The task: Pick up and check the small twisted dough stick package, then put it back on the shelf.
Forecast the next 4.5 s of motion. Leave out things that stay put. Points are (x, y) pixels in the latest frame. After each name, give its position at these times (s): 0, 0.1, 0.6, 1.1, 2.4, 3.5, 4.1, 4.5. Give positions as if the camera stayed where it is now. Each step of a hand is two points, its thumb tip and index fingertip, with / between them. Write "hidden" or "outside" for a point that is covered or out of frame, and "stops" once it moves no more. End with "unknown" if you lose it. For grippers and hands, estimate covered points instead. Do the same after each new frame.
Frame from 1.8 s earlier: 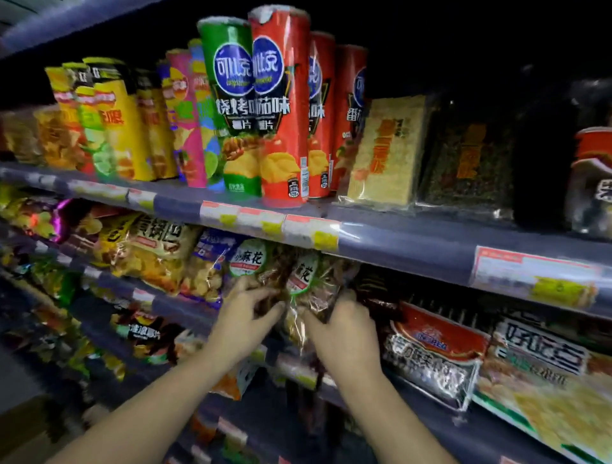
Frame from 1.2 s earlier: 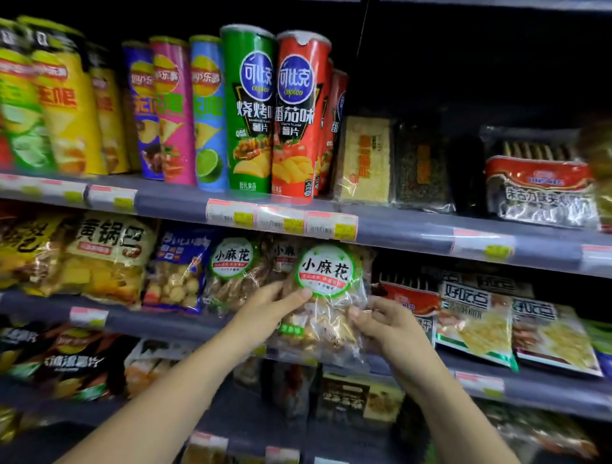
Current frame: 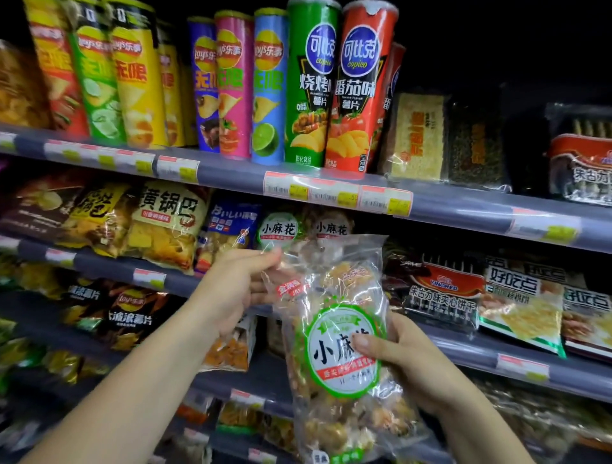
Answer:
clear bag of small twisted dough sticks with green label: (342, 354) (347, 354) (358, 288) (354, 254) (356, 263) stops
clear bag of small twisted dough sticks with green label: (279, 237) (279, 237) (279, 237) (279, 237) (279, 237) (283, 241) (272, 264) (276, 269)
left hand: (280, 252)/(290, 268) (282, 255)/(294, 271) (358, 305)/(347, 284) (358, 257)/(335, 235) (272, 258)/(260, 234) (282, 235)/(266, 210) (259, 261)/(253, 243) (260, 249)/(267, 248)
right hand: (348, 348)/(337, 324) (351, 354)/(336, 329) (370, 269)/(360, 270) (363, 268)/(386, 248) (338, 268)/(369, 256) (304, 250)/(310, 238) (289, 236)/(304, 233) (295, 254)/(305, 239)

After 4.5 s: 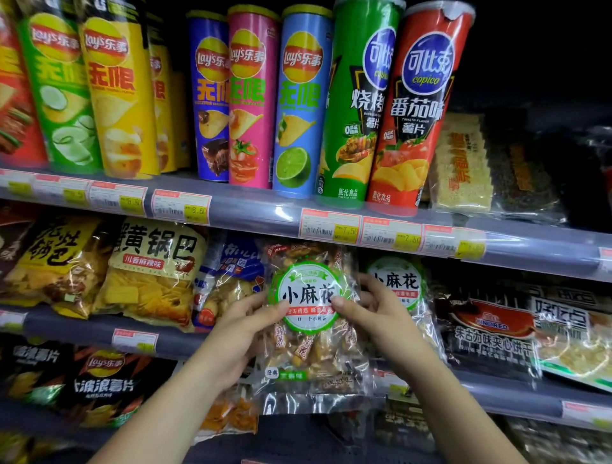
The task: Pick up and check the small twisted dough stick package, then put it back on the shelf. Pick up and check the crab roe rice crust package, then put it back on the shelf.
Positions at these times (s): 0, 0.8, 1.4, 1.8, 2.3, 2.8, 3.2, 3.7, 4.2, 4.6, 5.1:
clear bag of small twisted dough sticks with green label: (311, 325) (303, 336) (304, 365) (265, 342) (299, 292) (304, 291) stops
pale yellow crab roe rice crust bag: (153, 272) (153, 272) (153, 272) (153, 272) (153, 272) (153, 272) (153, 272) (152, 272) (130, 284) (138, 329) (80, 342)
left hand: (297, 308)/(295, 298) (287, 265)/(289, 266) (240, 259)/(267, 284) (255, 349)/(251, 322) (298, 285)/(283, 268) (303, 291)/(264, 256) (273, 294)/(250, 264) (139, 267)/(113, 255) (109, 274)/(93, 262) (90, 351)/(94, 309) (3, 363)/(34, 312)
right hand: (334, 306)/(340, 283) (313, 299)/(311, 298) (313, 325)/(317, 334) (287, 292)/(284, 297) (320, 298)/(341, 275) (327, 310)/(342, 289) (342, 321)/(338, 310) (161, 272)/(189, 261) (145, 269)/(167, 269) (146, 325)/(164, 318) (74, 331)/(132, 308)

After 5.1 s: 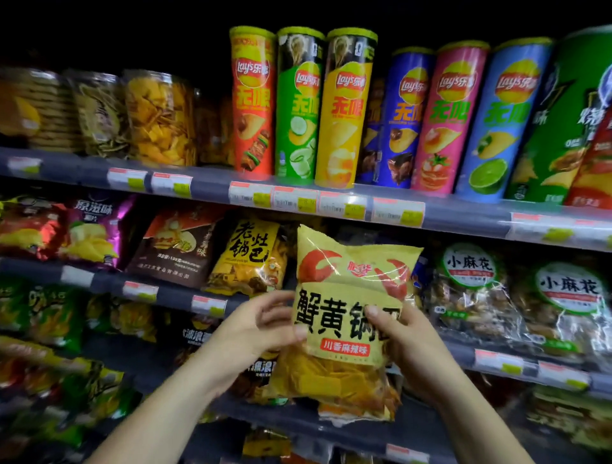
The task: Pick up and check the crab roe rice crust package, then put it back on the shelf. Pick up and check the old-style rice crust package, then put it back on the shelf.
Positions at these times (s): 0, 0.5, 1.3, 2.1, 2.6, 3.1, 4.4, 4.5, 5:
pale yellow crab roe rice crust bag: (346, 320) (320, 343) (360, 324) (339, 266) stops
yellow old-style rice crust bag: (249, 256) (249, 256) (249, 256) (249, 256) (249, 256) (249, 256) (239, 278) (240, 283) (214, 299)
left hand: (313, 332)/(303, 296) (291, 271)/(301, 272) (344, 295)/(338, 290) (329, 282)/(308, 243) (324, 284)/(310, 252) (247, 257)/(238, 237) (207, 293)/(211, 270) (197, 307)/(206, 279) (172, 238)/(191, 243)
right hand: (358, 311)/(358, 296) (337, 335)/(338, 311) (381, 295)/(372, 301) (343, 270)/(369, 261) (339, 277)/(370, 253) (327, 266)/(339, 249) (248, 274)/(258, 277) (250, 287)/(258, 281) (228, 297)/(242, 280)

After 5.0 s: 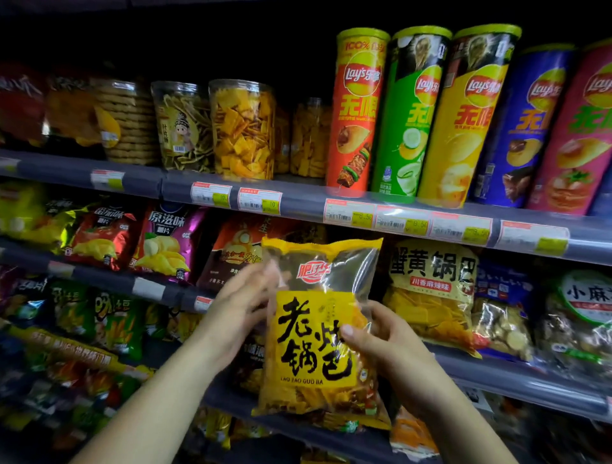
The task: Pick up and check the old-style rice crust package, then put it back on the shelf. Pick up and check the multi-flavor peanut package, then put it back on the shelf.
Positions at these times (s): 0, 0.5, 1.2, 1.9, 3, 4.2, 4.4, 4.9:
yellow old-style rice crust bag: (318, 333) (277, 338) (294, 338) (329, 285) (346, 277) stops
orange and brown multi-flavor peanut pouch: (239, 251) (239, 251) (239, 251) (239, 251) (244, 254) (201, 300) (201, 299) (183, 328)
left hand: (282, 267)/(286, 267) (237, 260)/(247, 256) (231, 236)/(254, 235) (307, 290)/(299, 266) (236, 267)/(214, 250) (184, 334)/(193, 302) (178, 331)/(197, 317) (184, 283)/(183, 265)
right hand: (341, 334)/(341, 309) (287, 319)/(302, 289) (309, 315)/(310, 301) (340, 279)/(362, 265) (249, 269)/(280, 260) (215, 326)/(227, 314) (201, 327)/(228, 315) (215, 344)/(224, 328)

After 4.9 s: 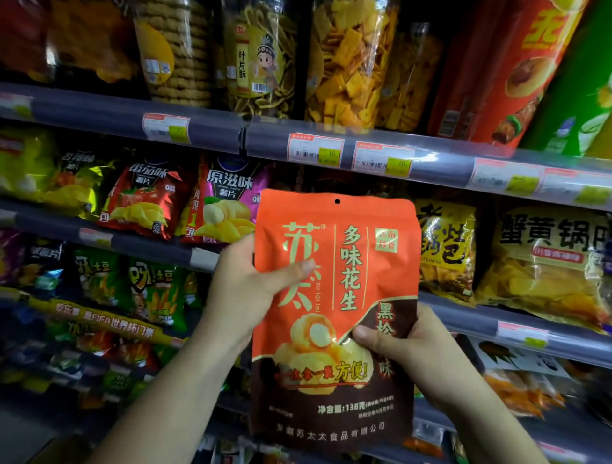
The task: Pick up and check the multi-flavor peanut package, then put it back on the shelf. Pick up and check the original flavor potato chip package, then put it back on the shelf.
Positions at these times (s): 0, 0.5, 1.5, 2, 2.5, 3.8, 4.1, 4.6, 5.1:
orange and brown multi-flavor peanut pouch: (335, 320) (332, 324) (324, 237) (327, 221) (335, 226) (351, 229) stops
pink original flavor potato chip bag: (226, 201) (226, 201) (226, 201) (226, 201) (226, 201) (237, 232) (255, 239) (248, 246) (150, 248)
left hand: (315, 264)/(303, 240) (257, 229)/(268, 227) (302, 261)/(298, 240) (307, 228)/(292, 204) (317, 234)/(299, 205) (214, 258)/(222, 255) (192, 291)/(191, 288) (173, 301)/(181, 307) (135, 209)/(142, 197)
right hand: (358, 334)/(351, 313) (366, 334)/(356, 326) (359, 270)/(366, 245) (359, 251)/(364, 220) (357, 252)/(368, 226) (254, 227)/(249, 238) (268, 241)/(255, 236) (248, 259)/(252, 237) (153, 272)/(166, 238)

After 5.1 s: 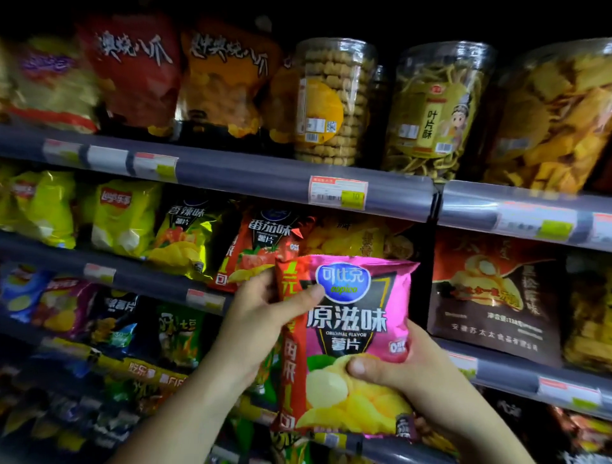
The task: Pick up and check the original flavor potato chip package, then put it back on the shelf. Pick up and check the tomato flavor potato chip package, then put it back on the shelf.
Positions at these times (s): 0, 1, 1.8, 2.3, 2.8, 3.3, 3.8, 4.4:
pink original flavor potato chip bag: (346, 344) (394, 275) (385, 271) stops
red tomato flavor potato chip bag: (260, 247) (260, 247) (260, 247) (259, 246) (248, 295) (277, 341) (279, 350) (260, 305)
left hand: (327, 294)/(317, 275) (367, 281)/(353, 261) (288, 266)/(283, 252) (242, 245)/(233, 242) (227, 323)/(238, 287) (250, 333)/(256, 301) (240, 293)/(243, 278) (206, 242)/(224, 244)
right hand: (349, 376)/(344, 324) (401, 279)/(422, 274) (392, 273)/(400, 260) (256, 246)/(281, 250) (241, 315)/(267, 286) (280, 344)/(280, 307) (280, 350)/(281, 312) (249, 296)/(268, 280)

